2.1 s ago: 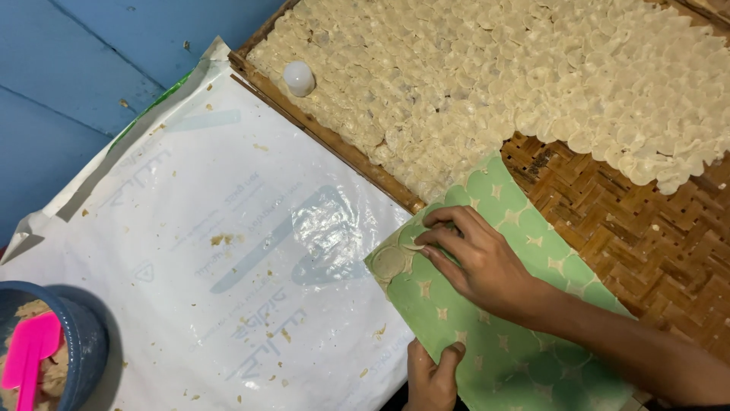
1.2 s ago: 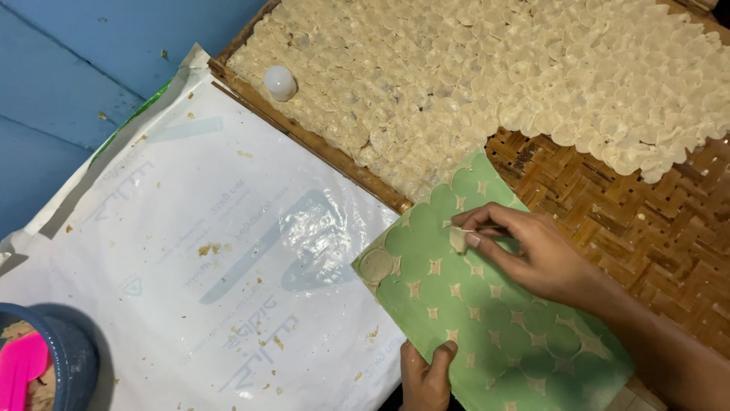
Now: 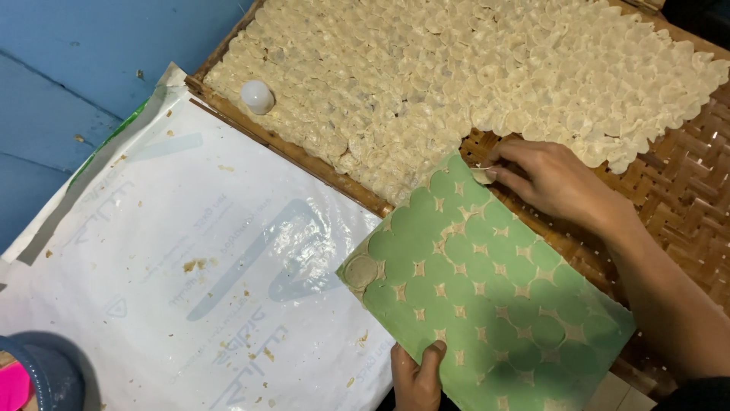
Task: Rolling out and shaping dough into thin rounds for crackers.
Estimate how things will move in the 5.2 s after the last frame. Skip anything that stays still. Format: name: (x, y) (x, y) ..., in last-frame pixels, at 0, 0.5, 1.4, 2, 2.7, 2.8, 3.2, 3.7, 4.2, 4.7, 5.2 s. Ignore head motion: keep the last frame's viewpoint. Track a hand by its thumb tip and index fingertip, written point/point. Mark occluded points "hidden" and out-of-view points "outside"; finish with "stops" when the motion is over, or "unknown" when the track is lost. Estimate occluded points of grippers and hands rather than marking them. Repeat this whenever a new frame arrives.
green plastic sheet: (479, 295) (484, 293) (484, 295) (487, 292) (494, 291) (489, 291) (486, 291) (479, 292) (487, 295) (468, 285) (294, 282)
thin dough round: (482, 175) (479, 130) (473, 134) hidden hidden hidden hidden hidden hidden hidden hidden
thin dough round: (360, 272) (360, 272) (360, 272) (359, 277) (395, 275) (440, 232) (494, 168) (493, 132) (504, 138) (504, 138) hidden
left hand: (438, 350)/(441, 350) (440, 349)/(442, 354) (443, 355)/(448, 353) (448, 355)/(439, 336) (450, 350)/(456, 340) (448, 349)/(453, 345) (446, 347)/(451, 347) (438, 348)/(438, 339) (441, 347)/(446, 340) (432, 348)/(437, 335) (274, 339)/(283, 332)
right hand: (494, 178)/(494, 168) (491, 125)/(492, 121) (468, 155)/(470, 140) (382, 282)/(377, 267) (417, 289)/(418, 278) (463, 245)/(462, 231) (506, 166)/(506, 158) (506, 131)/(504, 124) (513, 133)/(517, 118) (520, 135)/(526, 120) (349, 172)/(350, 165)

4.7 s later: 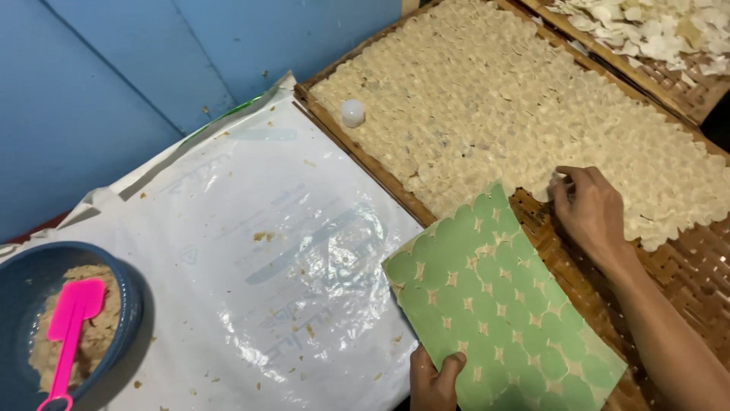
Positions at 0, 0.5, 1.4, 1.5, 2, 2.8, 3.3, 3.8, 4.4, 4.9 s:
green plastic sheet: (497, 308) (344, 274) (255, 244) (252, 245) (253, 243) (269, 233) (271, 230) (272, 228) (262, 236) (253, 238)
small white plastic cup: (352, 112) (352, 112) (323, 121) (321, 132) (339, 238) (364, 238) (376, 243) (325, 298) (359, 263) (273, 331)
clump of dough scraps: hidden hidden hidden hidden hidden (360, 257) (361, 280) (318, 305) (318, 292) (269, 340)
left hand: (456, 362)/(461, 351) (317, 322)/(324, 318) (258, 367)/(235, 362) (255, 368)/(236, 357) (279, 364)/(233, 347) (288, 353)/(242, 341) (290, 349)/(245, 337) (302, 350)/(254, 335) (257, 360)/(253, 356) (255, 370)/(259, 365)
right hand: (557, 185)/(563, 175) (415, 185)/(416, 181) (314, 123)/(325, 105) (315, 136)/(315, 110) (345, 252)/(323, 224) (368, 250)/(354, 225) (379, 258)/(366, 229) (331, 317)/(310, 289) (363, 279)/(349, 250) (278, 349)/(261, 320)

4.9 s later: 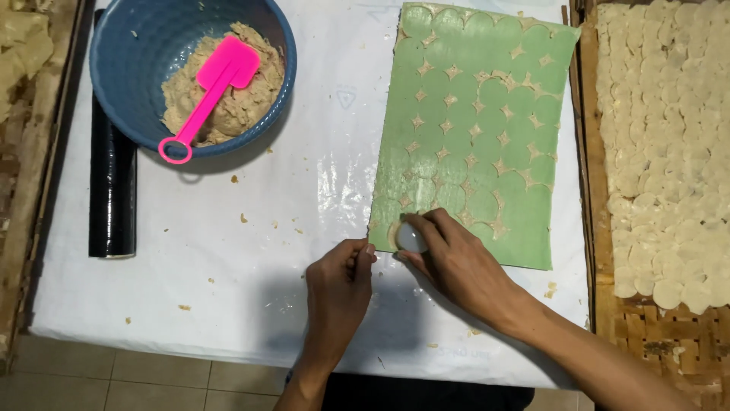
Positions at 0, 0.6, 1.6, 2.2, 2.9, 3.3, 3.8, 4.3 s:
small white plastic cup: (412, 236) (392, 221) (517, 193) (544, 187) (543, 210) (536, 237) (514, 167) (473, 195)
clump of dough scraps: (392, 235) (376, 220) (493, 191) (518, 175) (503, 205) (503, 205) (498, 154) (469, 181)
left hand: (369, 253)/(372, 251) (377, 251)/(376, 255) (377, 249)/(377, 261) (376, 249)/(376, 263) stops
right hand: (401, 254)/(405, 214) (385, 237)/(393, 202) (508, 200)/(511, 175) (526, 194)/(557, 161) (533, 209)/(540, 179) (522, 239)/(550, 212) (496, 173)/(529, 151) (454, 198)/(495, 188)

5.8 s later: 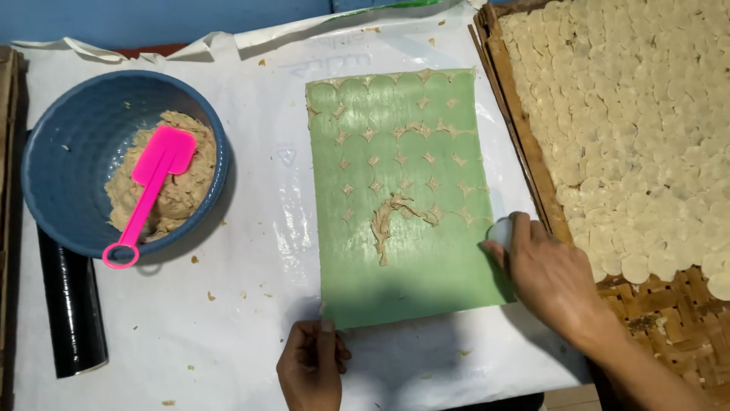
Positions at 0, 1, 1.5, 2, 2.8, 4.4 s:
green plastic sheet: (405, 194) (397, 210) (391, 215) (392, 221) (391, 229) (388, 230)
small white plastic cup: (502, 233) (485, 216) (458, 181) (452, 195) (453, 166) (433, 135)
left hand: (328, 327)/(333, 340) (375, 340)/(401, 361) (383, 329)/(407, 348) (384, 341)/(405, 361) (383, 350)/(398, 371) (382, 357)/(387, 342)
right hand: (490, 238)/(521, 237) (472, 222)/(501, 219) (446, 189)/(468, 177) (440, 205)/(464, 184) (443, 174)/(463, 164) (422, 145)/(438, 129)

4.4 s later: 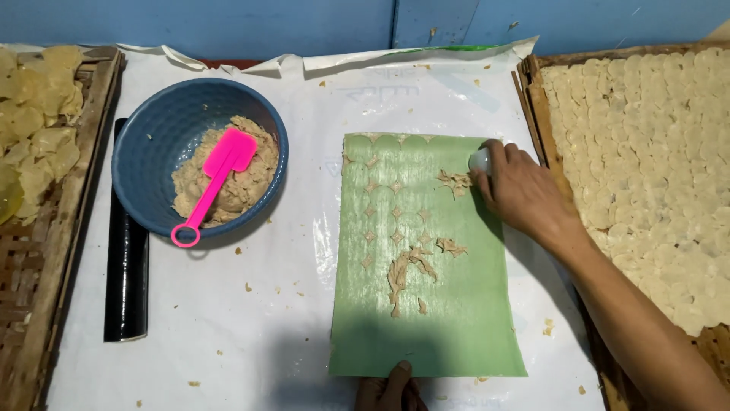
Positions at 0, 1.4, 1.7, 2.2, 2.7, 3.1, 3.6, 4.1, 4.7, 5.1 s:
small white plastic cup: (481, 162) (406, 137) (371, 132) (424, 177) (403, 153) (398, 233) (407, 213) (421, 177) (379, 257) (464, 226)
clump of dough scraps: (405, 269) (405, 269) (405, 269) (405, 269) (405, 269) (401, 271) (407, 266) (409, 266) (396, 283) (414, 268)
right hand: (470, 170)/(486, 158) (399, 147)/(413, 126) (367, 143)/(375, 117) (422, 189)/(426, 163) (391, 160)/(410, 142) (394, 249)/(389, 220) (403, 222)/(395, 196) (412, 187)/(423, 159) (380, 272)/(363, 244) (466, 246)/(463, 205)

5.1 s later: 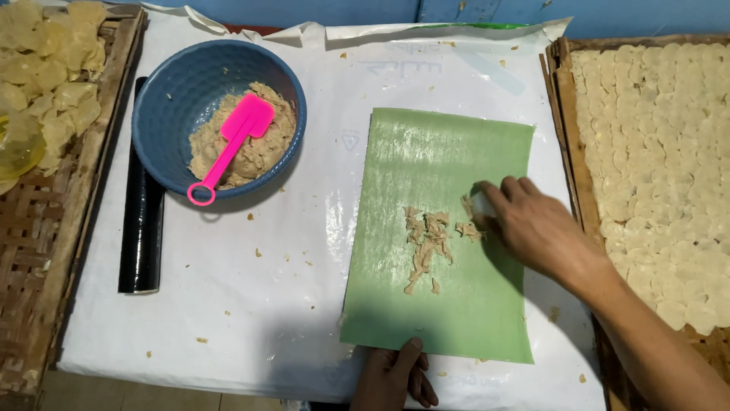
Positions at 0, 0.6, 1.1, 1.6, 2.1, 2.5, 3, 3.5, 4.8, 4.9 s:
green plastic sheet: (440, 231) (450, 229) (454, 220) (455, 217) (461, 216) stops
small white plastic cup: (482, 204) (464, 217) (643, 182) (649, 182) (649, 182) (649, 182) (649, 182) (649, 182) (649, 182) hidden
clump of dough scraps: (428, 242) (433, 241) (438, 232) (435, 231) (439, 229) (441, 222) (432, 211) (437, 210) (410, 201) (409, 202)
left hand: (417, 342)/(422, 367) (423, 341)/(430, 366) (436, 327)/(446, 354) (412, 344)/(421, 341) (388, 338)/(385, 330) (388, 324)/(384, 308) (389, 320)/(387, 305) (394, 317)/(390, 303) (279, 289)/(275, 286) (168, 255)/(148, 251)
right hand: (483, 224)/(485, 182) (465, 227)/(465, 193) (639, 186)/(670, 156) (462, 252)/(461, 235) (464, 229)/(448, 206) (447, 254)/(457, 229) (448, 215)/(432, 196) (429, 256)/(426, 244) (412, 222)/(403, 188) (419, 218)/(405, 192)

